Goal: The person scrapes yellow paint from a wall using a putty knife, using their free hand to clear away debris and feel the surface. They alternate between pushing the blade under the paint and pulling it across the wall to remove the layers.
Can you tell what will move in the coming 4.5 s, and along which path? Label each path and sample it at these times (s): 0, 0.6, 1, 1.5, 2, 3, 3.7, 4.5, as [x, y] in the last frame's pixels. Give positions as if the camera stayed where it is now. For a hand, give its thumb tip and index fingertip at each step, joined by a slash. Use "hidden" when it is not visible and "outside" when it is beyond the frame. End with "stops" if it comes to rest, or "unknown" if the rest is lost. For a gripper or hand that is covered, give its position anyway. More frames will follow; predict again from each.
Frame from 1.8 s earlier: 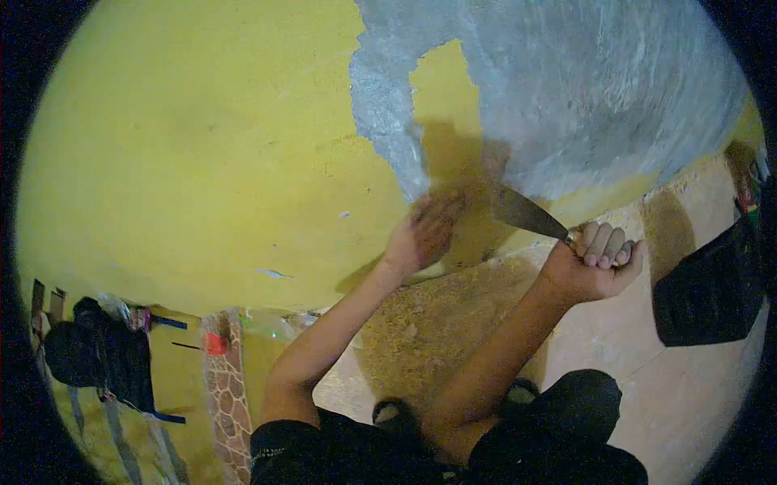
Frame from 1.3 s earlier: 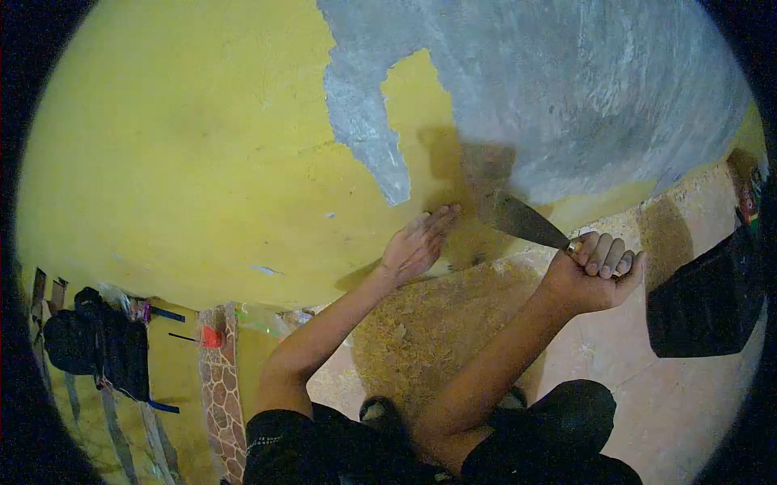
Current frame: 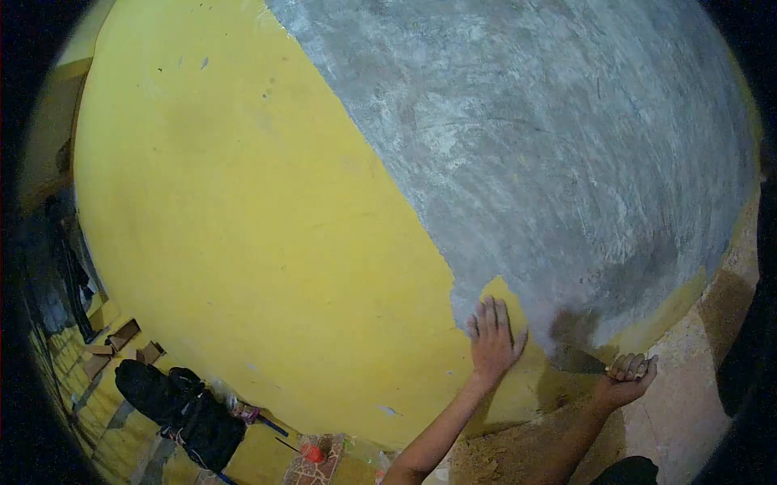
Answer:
putty knife with wooden handle: [591, 364] [580, 369] [569, 371] [509, 348] [495, 307] [495, 309] [475, 312] [480, 322]
left hand: [522, 328]/[491, 303] [551, 411]/[558, 375] [569, 388]/[572, 379] [504, 344]/[515, 345] [483, 304]/[495, 303] [483, 302]/[496, 301] [466, 308]/[481, 304] [472, 314]/[483, 310]
right hand: [653, 358]/[636, 376] [645, 371]/[626, 385] [630, 383]/[610, 394] [548, 373]/[548, 365] [512, 325]/[511, 308] [511, 325]/[516, 312] [494, 326]/[498, 315] [493, 334]/[496, 322]

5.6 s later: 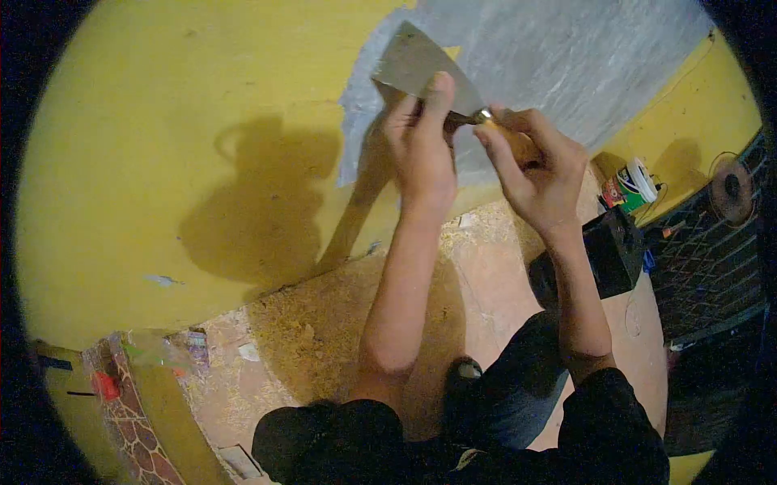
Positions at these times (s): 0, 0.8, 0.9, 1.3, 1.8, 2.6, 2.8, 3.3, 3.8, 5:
putty knife with wooden handle: [455, 97] [433, 102] [434, 118] [426, 130] [434, 86] [483, 90] [492, 90] [499, 74] [497, 68] [486, 59]
left hand: [422, 76]/[433, 78] [408, 91]/[421, 97] [406, 100]/[414, 105] [404, 113]/[407, 109] [426, 76]/[431, 83] [451, 66]/[456, 74] [460, 67]/[470, 75] [458, 47]/[468, 58] [460, 40]/[469, 48] [444, 33]/[460, 40]
right hand: [480, 125]/[492, 113] [468, 140]/[480, 128] [471, 148]/[480, 135] [452, 158]/[459, 135] [477, 126]/[481, 110] [501, 117]/[508, 106] [516, 115]/[519, 110] [516, 95]/[520, 86] [521, 91]/[529, 88] [511, 84]/[521, 80]

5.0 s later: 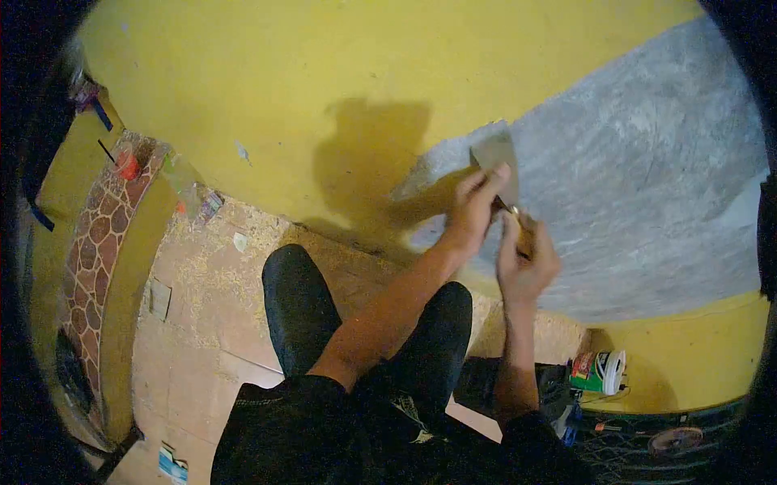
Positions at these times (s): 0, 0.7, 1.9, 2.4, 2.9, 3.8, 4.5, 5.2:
putty knife with wooden handle: [507, 192] [503, 196] [480, 201] [479, 198] [488, 200] [472, 202] [468, 197] [470, 184]
left hand: [496, 162]/[506, 171] [486, 158]/[496, 171] [468, 166]/[474, 176] [465, 166]/[476, 177] [469, 169]/[479, 179] [457, 169]/[470, 179] [459, 168]/[478, 181] [454, 158]/[474, 172]
right hand: [506, 214]/[517, 216] [499, 210]/[510, 208] [478, 218]/[487, 222] [474, 218]/[485, 222] [483, 221]/[493, 223] [473, 220]/[483, 218] [478, 225]/[488, 230] [474, 211]/[488, 212]

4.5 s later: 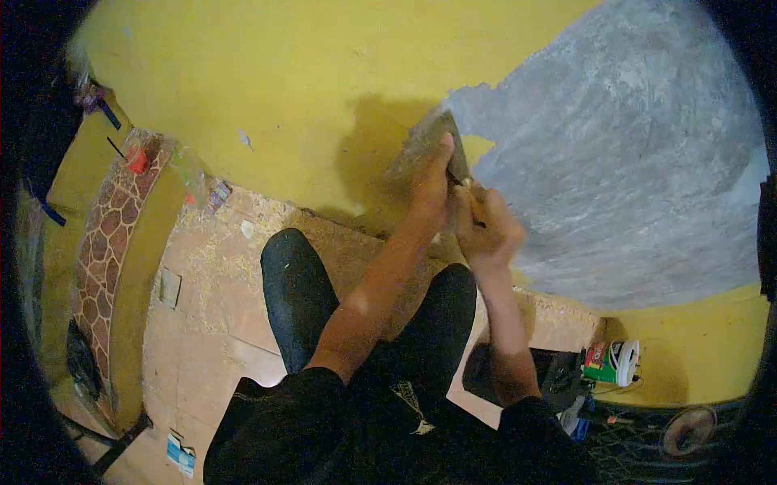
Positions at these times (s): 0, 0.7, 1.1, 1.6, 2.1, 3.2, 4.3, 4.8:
putty knife with wooden handle: [459, 167] [459, 154] [516, 152] [532, 162] [519, 150] [494, 127] [498, 141] [497, 140]
left hand: [448, 139]/[471, 152] [442, 129]/[465, 143] [500, 131]/[506, 130] [514, 133]/[522, 138] [509, 130]/[517, 138] [482, 111]/[494, 124] stops
right hand: [469, 194]/[480, 199] [464, 181]/[479, 181] [522, 182]/[529, 182] [533, 182]/[539, 188] [528, 183]/[537, 185] [506, 158]/[514, 161] [505, 170]/[514, 177] [502, 164]/[512, 170]

